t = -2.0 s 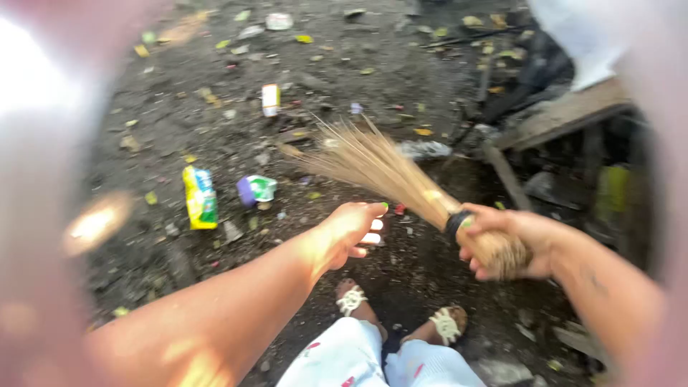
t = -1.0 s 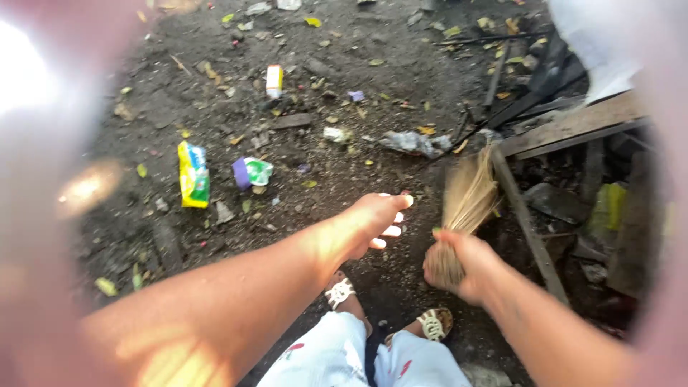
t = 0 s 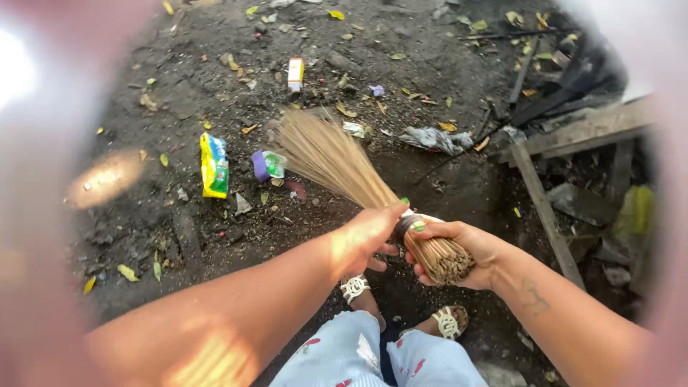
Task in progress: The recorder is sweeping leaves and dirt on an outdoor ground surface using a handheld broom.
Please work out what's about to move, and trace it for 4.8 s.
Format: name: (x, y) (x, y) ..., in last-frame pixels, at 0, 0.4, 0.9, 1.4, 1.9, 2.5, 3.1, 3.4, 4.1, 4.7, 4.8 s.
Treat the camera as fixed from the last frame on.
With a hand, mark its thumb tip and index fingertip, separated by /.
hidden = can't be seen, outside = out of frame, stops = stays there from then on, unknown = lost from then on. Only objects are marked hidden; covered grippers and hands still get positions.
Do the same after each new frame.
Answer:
straw hand broom: (371, 193) (431, 287) (347, 189) (353, 172) (455, 169) (521, 104) (454, 5) (408, 46) (479, 30) outside (514, 2)
crumpled grey plastic bag: (435, 140) (435, 140) (435, 140) (435, 140) (435, 140) (514, 56) (167, 44) stops
small red wrapper: (295, 190) (254, 191) stops
small lilac plastic scrap: (376, 90) (376, 90) (376, 90) (376, 90) (376, 90) (376, 90) (376, 90) (376, 90) (376, 90) outside outside
left hand: (405, 205)/(404, 218) (434, 278)/(433, 308) (383, 229)/(370, 230) (416, 191)/(390, 206) (469, 160)/(481, 171) (514, 118)/(522, 135) (453, 37)/(455, 50) (420, 53)/(433, 68) (486, 33)/(491, 45) outside/(514, 19) (510, 6)/(512, 24)
right hand: (418, 232)/(406, 234) (413, 278)/(392, 281) (370, 241)/(340, 243) (406, 205)/(392, 227) (465, 153)/(447, 164) (497, 115)/(476, 127) (448, 21)/(439, 21) (407, 51)/(394, 64) (473, 18)/(454, 22) outside/(488, 8) outside/(487, 8)

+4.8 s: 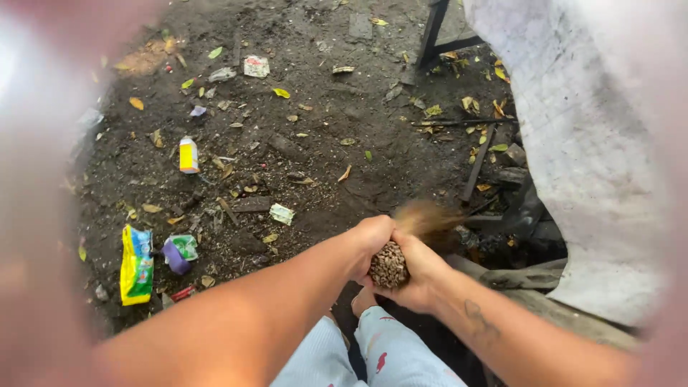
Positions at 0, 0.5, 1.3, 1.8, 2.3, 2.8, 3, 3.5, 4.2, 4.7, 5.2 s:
straw hand broom: (409, 231) (421, 157) (449, 83) (390, 43) (449, 46) (470, 57) (451, 53) (468, 60) (414, 29) (383, 20) (249, 24)
left hand: (404, 237)/(408, 252) (425, 185)/(423, 188) (460, 104)/(455, 119) (448, 69)/(427, 98) (458, 49)/(468, 65) (470, 78)/(477, 91) (472, 56)/(479, 75) (473, 72)/(478, 91) (429, 40)/(434, 58) (385, 24)/(392, 45) (291, 32)/(288, 65)
right hand: (398, 226)/(378, 235) (412, 189)/(400, 181) (445, 112)/(426, 118) (446, 51)/(422, 53) (457, 49)/(446, 66) (465, 68)/(456, 77) (473, 61)/(456, 81) (464, 65)/(451, 80) (415, 29)/(404, 43) (374, 34)/(368, 42) (287, 27)/(281, 51)

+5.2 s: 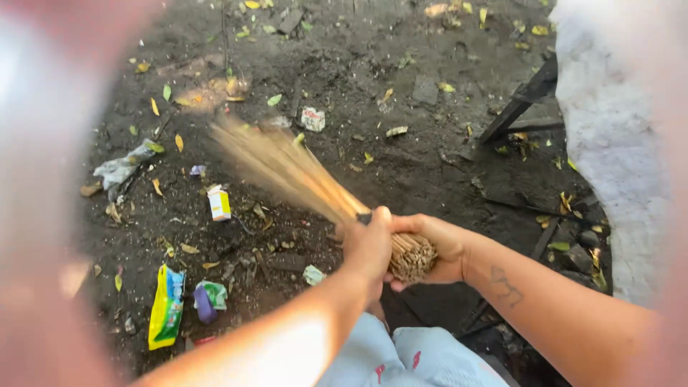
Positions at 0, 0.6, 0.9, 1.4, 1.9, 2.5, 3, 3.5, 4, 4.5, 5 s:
straw hand broom: (333, 202) (369, 156) (455, 89) (450, 32) outside outside outside outside outside outside outside
left hand: (378, 213)/(364, 231) (401, 150)/(407, 166) (472, 110)/(480, 129) (482, 48)/(461, 72) outside/(471, 7) outside outside outside outside outside outside
right hand: (379, 227)/(368, 253) (402, 159)/(394, 177) (462, 120)/(449, 130) (495, 40)/(481, 63) outside/(455, 2) outside outside outside outside outside outside

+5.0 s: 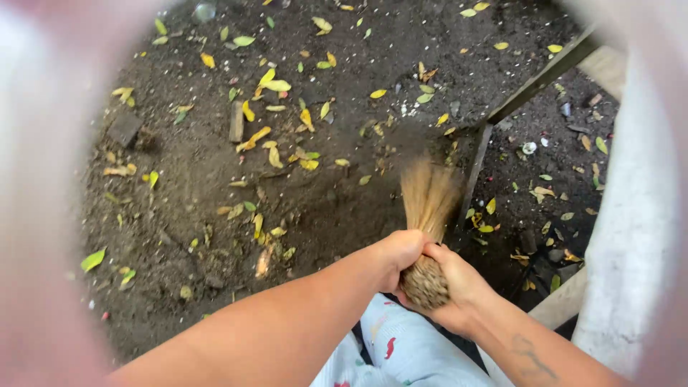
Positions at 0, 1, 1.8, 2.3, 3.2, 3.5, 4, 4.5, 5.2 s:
straw hand broom: (427, 226) (423, 128) (417, 30) (437, 40) outside outside outside outside outside
left hand: (436, 241)/(446, 252) (478, 139)/(478, 155) (469, 49)/(448, 78) (460, 58)/(469, 71) outside outside outside outside outside
right hand: (418, 239)/(402, 248) (470, 145)/(452, 169) (473, 39)/(450, 47) (473, 31)/(455, 46) outside outside outside outside outside

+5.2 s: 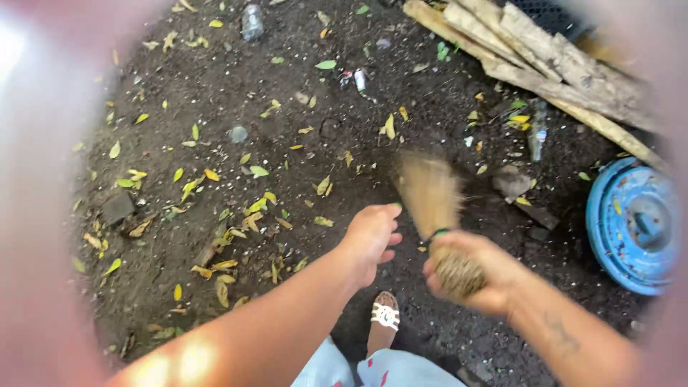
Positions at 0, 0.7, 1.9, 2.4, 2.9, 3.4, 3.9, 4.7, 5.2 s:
straw hand broom: (439, 220) (528, 220) (479, 227) (505, 196) (433, 169) (351, 158) (218, 284) outside (194, 344)
short wooden block: (206, 256) (206, 256) (206, 256) (206, 256) (206, 256) (206, 256) (132, 300) (197, 247) (197, 247)
left hand: (401, 209)/(400, 211) (434, 218)/(430, 216) (406, 229)/(403, 227) (408, 224)/(405, 223) (403, 220)/(400, 220) (353, 238)/(353, 236) (228, 317)/(235, 314) outside outside
right hand: (441, 237)/(436, 246) (543, 225)/(534, 233) (531, 252)/(514, 269) (549, 218)/(526, 233) (469, 169)/(454, 189) (401, 132)/(387, 158) (232, 279)/(239, 294) outside (166, 349)/(180, 355)

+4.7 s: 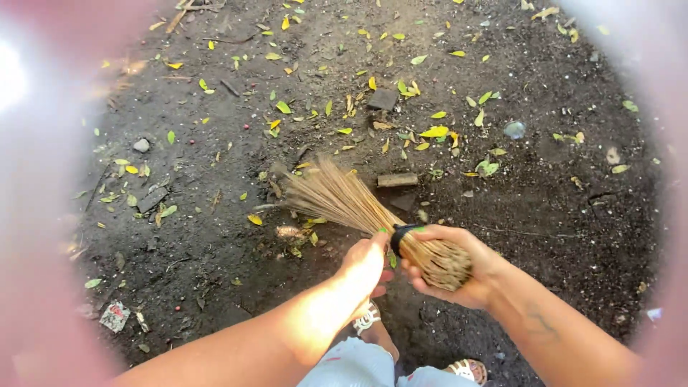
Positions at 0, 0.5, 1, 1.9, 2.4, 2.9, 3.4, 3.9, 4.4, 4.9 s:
straw hand broom: (371, 220) (459, 273) (399, 231) (403, 220) (379, 161) (398, 98) (605, 85) (540, 7) (510, 48) (436, 32)
left hand: (382, 234)/(385, 246) (373, 230)/(374, 240) (349, 194)/(352, 204) (398, 205)/(408, 237) (411, 178)/(417, 198) (431, 96)/(440, 118) (585, 77)/(584, 93) (561, 27)/(561, 53) (530, 56)/(539, 68) (440, 46)/(449, 59)
right hand: (417, 233)/(407, 249) (440, 254)/(435, 264) (405, 247)/(392, 263) (389, 211)/(371, 216) (397, 191)/(382, 209) (434, 108)/(425, 127) (574, 69)/(548, 81) (570, 22)/(549, 44) (523, 44)/(513, 61) (430, 26)/(418, 42)

